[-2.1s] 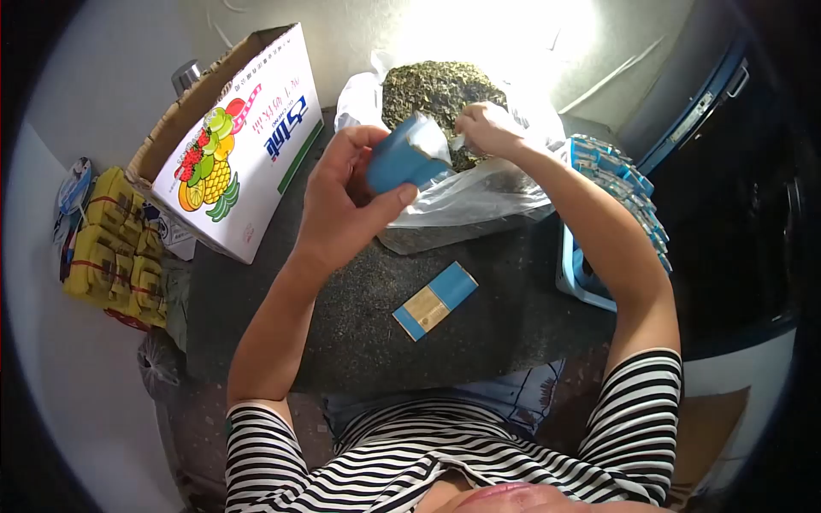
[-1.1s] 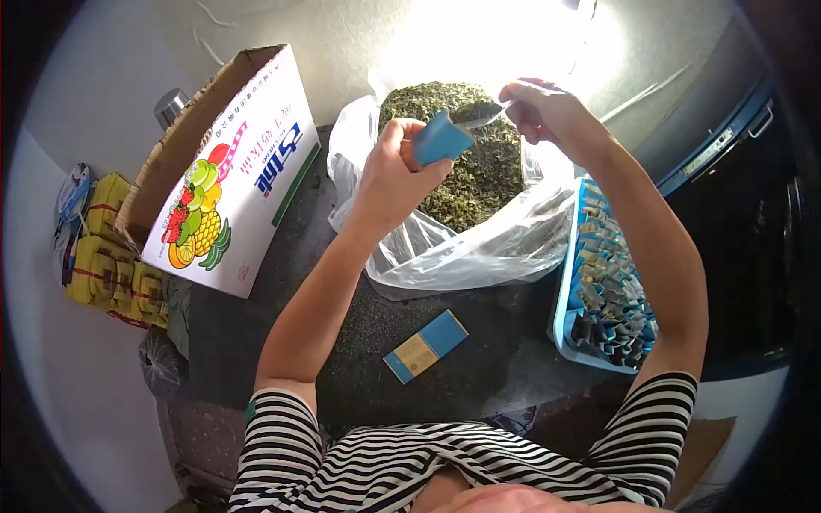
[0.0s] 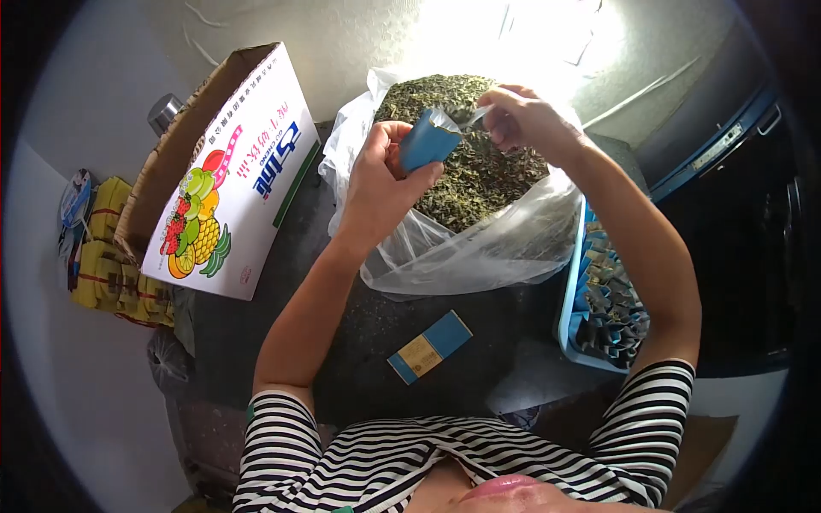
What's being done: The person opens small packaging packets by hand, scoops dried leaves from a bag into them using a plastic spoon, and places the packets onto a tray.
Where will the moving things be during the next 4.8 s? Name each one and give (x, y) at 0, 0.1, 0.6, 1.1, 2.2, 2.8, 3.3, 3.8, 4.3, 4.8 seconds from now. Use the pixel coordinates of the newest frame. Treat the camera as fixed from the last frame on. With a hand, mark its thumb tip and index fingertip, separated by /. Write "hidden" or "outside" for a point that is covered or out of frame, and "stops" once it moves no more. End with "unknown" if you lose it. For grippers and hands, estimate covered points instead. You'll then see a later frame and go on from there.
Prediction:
blue and gold packet: (427, 142) (431, 142) (462, 124) (595, 246) hidden hidden hidden hidden hidden hidden
blue and gold packet: (430, 346) (430, 346) (430, 346) (430, 346) hidden (437, 338) (440, 330) (462, 344) (505, 358) (512, 266)
clear plastic spoon: (475, 117) (486, 107) (494, 103) hidden hidden (631, 415) (585, 416) (573, 382) (564, 384) (590, 278)
left hand: (438, 164)/(415, 135) (439, 165)/(417, 138) (470, 151)/(446, 120) (585, 267)/(587, 240) (625, 380)/(655, 353) (481, 364)/(482, 341) (447, 348)/(450, 343) (476, 377)/(482, 379) (505, 386)/(530, 364) (503, 307)/(529, 258)
right hand: (487, 91)/(478, 107) (508, 79)/(496, 94) (522, 100)/(516, 91) (667, 283)/(662, 260) (655, 374)/(661, 370) (661, 407)/(642, 396) (637, 397)/(604, 388) (620, 384)/(603, 379) (583, 378)/(564, 376) (624, 256)/(596, 269)

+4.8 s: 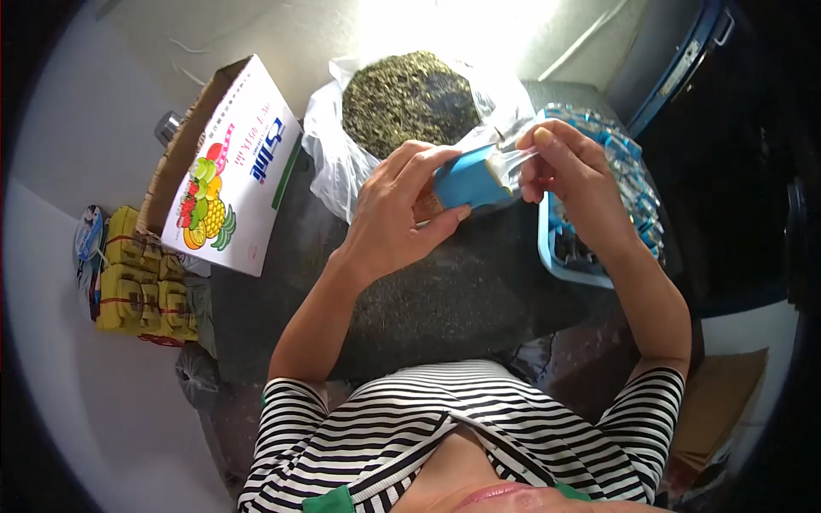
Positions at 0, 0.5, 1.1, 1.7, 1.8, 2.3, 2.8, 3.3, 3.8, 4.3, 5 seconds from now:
blue and gold packet: (464, 182) (403, 113) (389, 112) (390, 109) (393, 108) (393, 111) (387, 107) (390, 108) (390, 108) (389, 107) (402, 97)
clear plastic spoon: (516, 158) (440, 93) (439, 83) (439, 76) (438, 78) (411, 87) (422, 79) (430, 72) (430, 70) (406, 69) hidden
left hand: (453, 207)/(456, 155) (417, 136)/(396, 108) (406, 135)/(387, 110) (407, 131)/(388, 109) (408, 130)/(388, 109) (409, 131)/(391, 111) (407, 133)/(387, 108) (408, 132)/(389, 109) (407, 129)/(388, 110) (407, 126)/(389, 107) (425, 114)/(420, 107)
right hand: (539, 131)/(521, 150) (459, 66)/(454, 85) (414, 100)/(415, 111) (455, 53)/(449, 64) (458, 51)/(451, 63) (425, 76)/(419, 77) (410, 98)/(407, 92) (441, 53)/(435, 63) (449, 43)/(443, 56) (430, 63)/(419, 57) (428, 84)/(427, 73)

